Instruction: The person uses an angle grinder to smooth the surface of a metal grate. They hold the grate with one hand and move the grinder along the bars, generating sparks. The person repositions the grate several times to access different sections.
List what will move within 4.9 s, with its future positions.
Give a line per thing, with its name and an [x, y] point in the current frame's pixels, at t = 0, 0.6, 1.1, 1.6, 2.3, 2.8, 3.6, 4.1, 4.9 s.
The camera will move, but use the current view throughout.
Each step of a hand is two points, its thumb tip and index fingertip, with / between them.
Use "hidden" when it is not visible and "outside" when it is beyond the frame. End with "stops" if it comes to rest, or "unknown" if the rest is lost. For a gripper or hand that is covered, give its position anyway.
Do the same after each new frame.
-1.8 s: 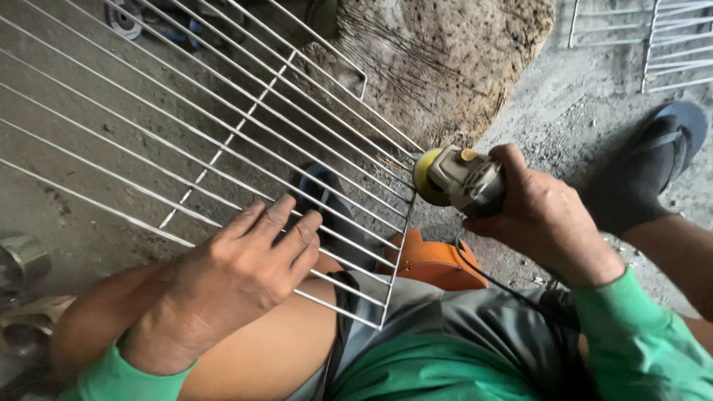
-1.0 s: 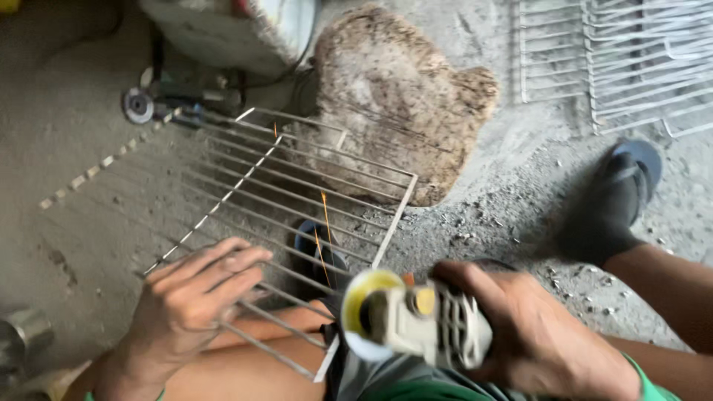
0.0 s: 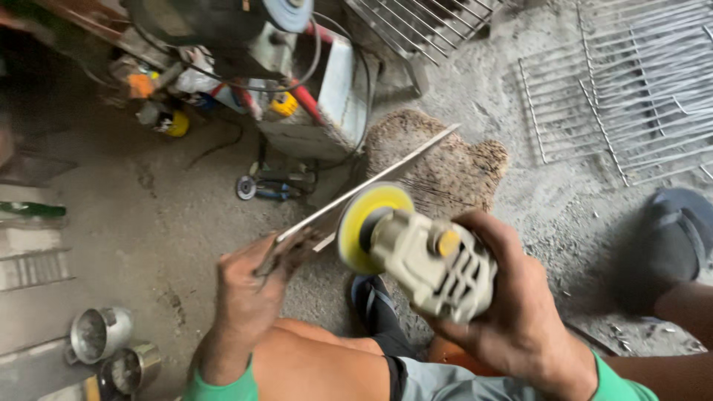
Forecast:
metal wire grate with handle: [351, 200] [354, 247] [335, 235] [327, 241] [318, 234] [288, 217] [298, 215] [292, 222] [299, 202]
corded angle grinder with yellow disc: [451, 278] [453, 261] [449, 208] [465, 204] [410, 194] [521, 178] [445, 216] [457, 224] [540, 204]
left hand: [299, 249]/[304, 230] [323, 258]/[323, 240] [299, 246]/[299, 233] [291, 252]/[293, 237] [287, 243]/[293, 234] [212, 225]/[219, 220] [215, 228]/[224, 226] [217, 231]/[229, 227] [204, 251]/[217, 241]
right hand: [424, 312]/[460, 222] [423, 293]/[484, 195] [465, 193]/[460, 167] [498, 173]/[478, 163] [448, 161]/[415, 166] [484, 194]/[532, 154] [447, 232]/[459, 189] [430, 252]/[456, 192] [504, 223]/[555, 169]

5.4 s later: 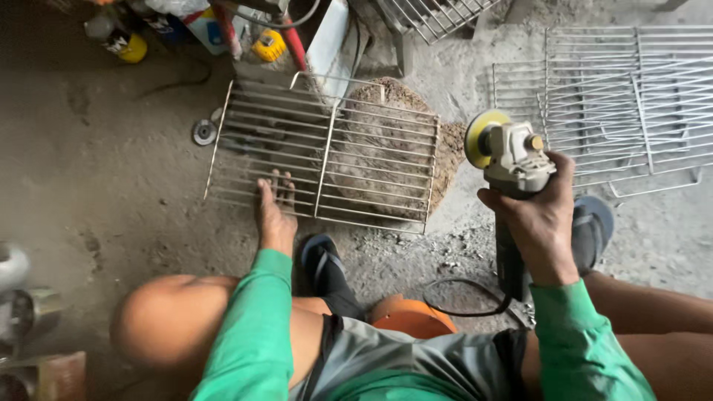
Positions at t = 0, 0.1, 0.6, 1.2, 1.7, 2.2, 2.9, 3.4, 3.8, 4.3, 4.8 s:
metal wire grate with handle: [326, 154] [329, 152] [340, 145] [326, 163] [323, 167] [323, 163] [325, 160] [323, 157] [323, 156] [322, 163] [320, 168]
corded angle grinder with yellow disc: [517, 180] [514, 179] [506, 199] [453, 230] [450, 207] [464, 190] [471, 130] [469, 181] [474, 184] [463, 160] [448, 221]
left hand: [259, 184]/[267, 178] [289, 181]/[279, 161] [344, 154]/[313, 141] [370, 151]/[350, 128] [370, 151]/[350, 127] [371, 151]/[349, 126] [374, 149]/[351, 123] [374, 149]/[351, 124] [373, 149]/[350, 125] [369, 147]/[345, 125] [366, 145]/[342, 123]
right hand: [482, 188]/[534, 153] [480, 191]/[530, 153] [480, 218]/[525, 179] [453, 245]/[457, 212] [450, 209]/[451, 185] [458, 192]/[461, 166] [458, 154]/[477, 117] [455, 200]/[473, 161] [458, 204]/[474, 170] [457, 180]/[469, 151] [446, 219]/[452, 199]

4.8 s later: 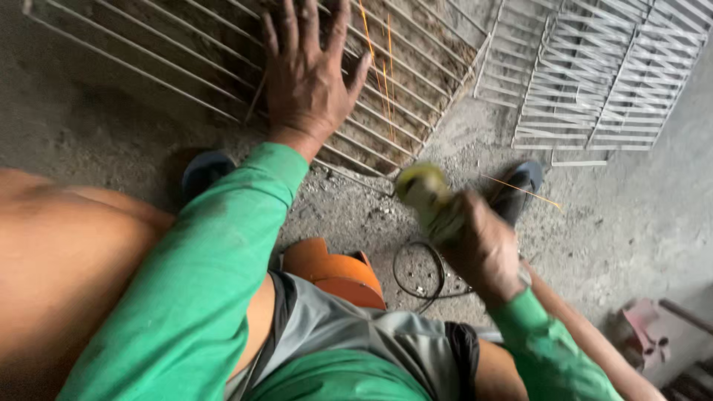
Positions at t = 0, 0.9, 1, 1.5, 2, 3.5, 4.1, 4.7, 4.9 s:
metal wire grate with handle: [276, 50] [282, 37] [282, 33] [284, 40] [276, 51] [273, 49] [273, 47] [281, 43] [272, 47]
corded angle grinder with yellow disc: [440, 214] [527, 106] [536, 86] [428, 230] [428, 230] [409, 225] [412, 227] [494, 126] [429, 220]
right hand: [438, 209]/[460, 189] [496, 134]/[551, 90] [503, 116]/[559, 71] [412, 251]/[451, 210] [427, 241]/[449, 215] [413, 241]/[430, 195] [401, 248]/[432, 199] [459, 131]/[483, 94] [424, 230]/[452, 201]

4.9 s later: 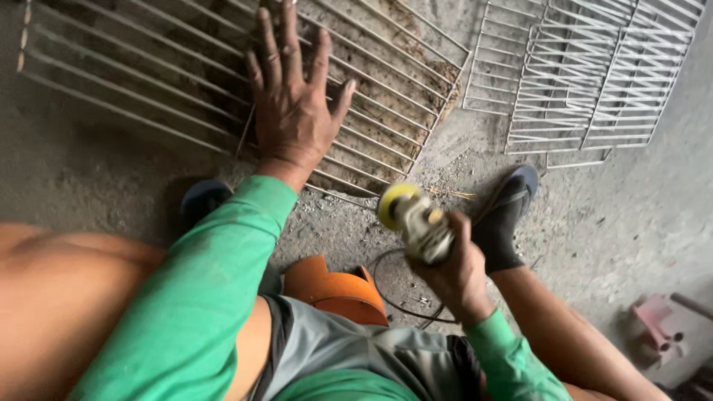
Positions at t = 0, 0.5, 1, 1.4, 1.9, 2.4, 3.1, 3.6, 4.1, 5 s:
metal wire grate with handle: [262, 78] [271, 68] [276, 63] [267, 66] [283, 62] [287, 45] [291, 45] [287, 47] [282, 52] [281, 48]
corded angle grinder with yellow disc: [427, 234] [483, 140] [500, 117] [515, 113] [539, 112] [571, 89] [549, 101] [534, 111] [537, 107] [544, 115]
left hand: [355, 78]/[327, 22] [361, 77]/[333, 25] [360, 78]/[337, 18] [358, 76]/[331, 18] [363, 79]/[342, 22] [363, 86]/[342, 31] [362, 91]/[340, 36] [358, 90]/[335, 35] [357, 86]/[335, 29] [357, 85]/[335, 25]
right hand: [422, 245]/[449, 213] [465, 145]/[477, 121] [468, 137]/[518, 101] [495, 130]/[534, 92] [512, 121]/[546, 79] [549, 113]/[564, 67] [532, 112]/[533, 81] [519, 118]/[518, 100] [527, 111]/[525, 93] [526, 127]/[533, 98]

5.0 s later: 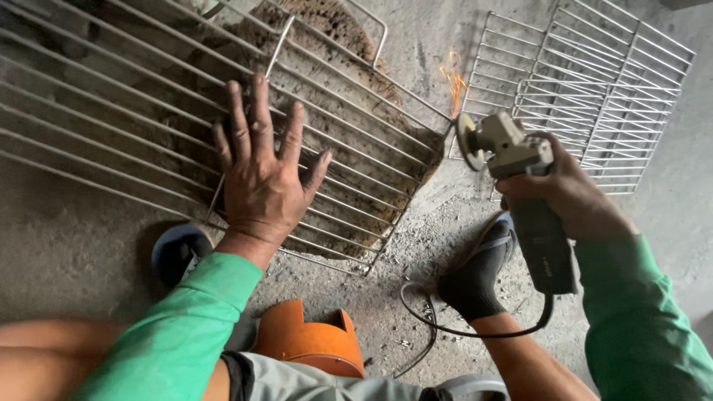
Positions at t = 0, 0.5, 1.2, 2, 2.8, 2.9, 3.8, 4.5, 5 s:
metal wire grate with handle: [245, 125] [232, 139] [228, 155] [231, 140] [252, 121] [243, 122] [269, 181] [267, 203] [280, 207]
corded angle grinder with yellow disc: [526, 176] [493, 201] [421, 281] [496, 173] [516, 253] [521, 269] [538, 322] [423, 194] [405, 181]
left hand: [328, 155]/[302, 98] [326, 146]/[291, 94] [321, 139]/[284, 87] [328, 143]/[297, 92] [340, 165]/[300, 82] [340, 226]/[313, 122] [299, 275]/[324, 260] [320, 288]/[340, 266] [321, 289]/[346, 271]
right hand: [507, 190]/[514, 155] [465, 230]/[494, 172] [403, 300]/[445, 268] [471, 193]/[514, 171] [476, 263]/[543, 218] [480, 298]/[544, 253] [484, 333]/[572, 303] [409, 224]/[450, 189] [392, 200]/[424, 174]

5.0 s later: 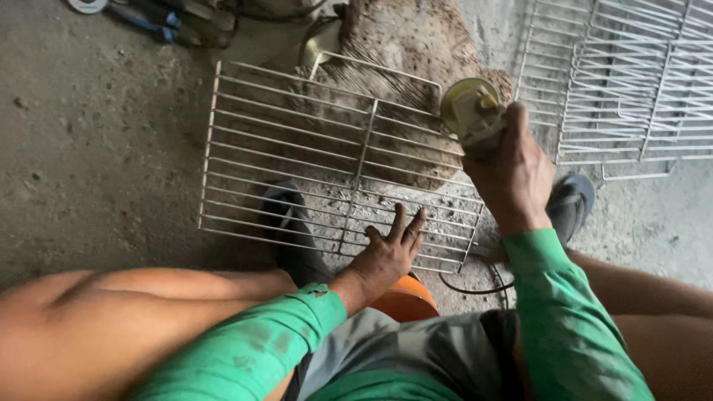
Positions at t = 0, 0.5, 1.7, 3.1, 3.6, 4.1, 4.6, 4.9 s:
metal wire grate with handle: [356, 173] [359, 173] [364, 172] [345, 74] [336, 91] [334, 92] [338, 81] [331, 91]
corded angle grinder with yellow disc: [483, 125] [470, 121] [501, 135] [559, 188] [521, 128] [559, 80] [575, 66] [524, 167]
left hand: [400, 245]/[421, 228] [400, 245]/[419, 228] [405, 248]/[431, 229] [423, 59]/[415, 18] [412, 83]/[414, 44] [416, 75]/[409, 26] [417, 75]/[408, 28] [416, 85]/[406, 33]
right hand: [469, 147]/[503, 114] [471, 133]/[498, 95] [476, 165]/[520, 114] [524, 210]/[586, 157] [512, 139]/[541, 115] [544, 114]/[573, 84] [557, 91]/[590, 59] [516, 169]/[532, 135]

